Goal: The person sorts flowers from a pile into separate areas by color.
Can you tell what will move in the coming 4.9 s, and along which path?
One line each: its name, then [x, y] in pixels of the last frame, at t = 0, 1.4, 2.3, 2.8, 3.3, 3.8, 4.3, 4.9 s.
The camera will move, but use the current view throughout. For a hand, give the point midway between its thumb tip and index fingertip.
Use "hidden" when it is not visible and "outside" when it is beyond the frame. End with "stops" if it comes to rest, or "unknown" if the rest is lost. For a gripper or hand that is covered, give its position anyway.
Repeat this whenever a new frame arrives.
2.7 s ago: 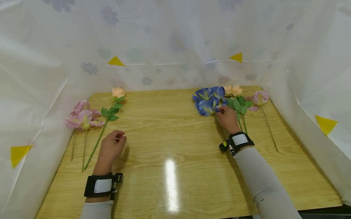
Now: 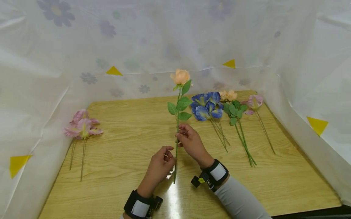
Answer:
peach rose with leafy stem: [178, 117] [240, 116] stops
pink iris: [84, 133] [85, 133] [72, 120] [105, 103] [153, 107] [168, 113] [171, 112] [238, 92]
left hand: [176, 153] [87, 162] [81, 147] [118, 138] [161, 144] [175, 149] [162, 147] [91, 148]
right hand: [178, 130] [248, 122] [241, 118] [204, 120] [172, 128] [170, 130] [174, 127] [238, 105]

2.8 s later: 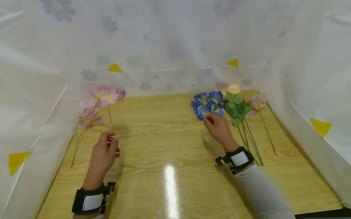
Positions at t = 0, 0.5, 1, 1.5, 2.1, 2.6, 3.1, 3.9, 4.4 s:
pink iris: [106, 101] [155, 106] [171, 112] [173, 111] [241, 92] [274, 96] [269, 104] stops
pink iris: [88, 122] [88, 122] [88, 122] [88, 122] [88, 122] [88, 122] [92, 121] [115, 110] [135, 98]
left hand: [118, 136] [162, 143] [176, 148] [163, 146] [91, 146] [82, 150] [80, 150] [111, 143] [135, 134]
right hand: [206, 120] [173, 127] [172, 129] [176, 126] [241, 105] [276, 109] [272, 117] [252, 113] [203, 117]

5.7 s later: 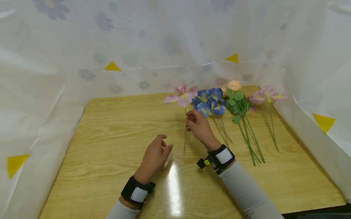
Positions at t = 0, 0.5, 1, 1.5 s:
pink iris: [183, 100] [240, 84] [278, 88] hidden
left hand: [170, 141] [145, 141] [133, 143] unknown
right hand: [188, 117] [242, 101] [282, 103] unknown

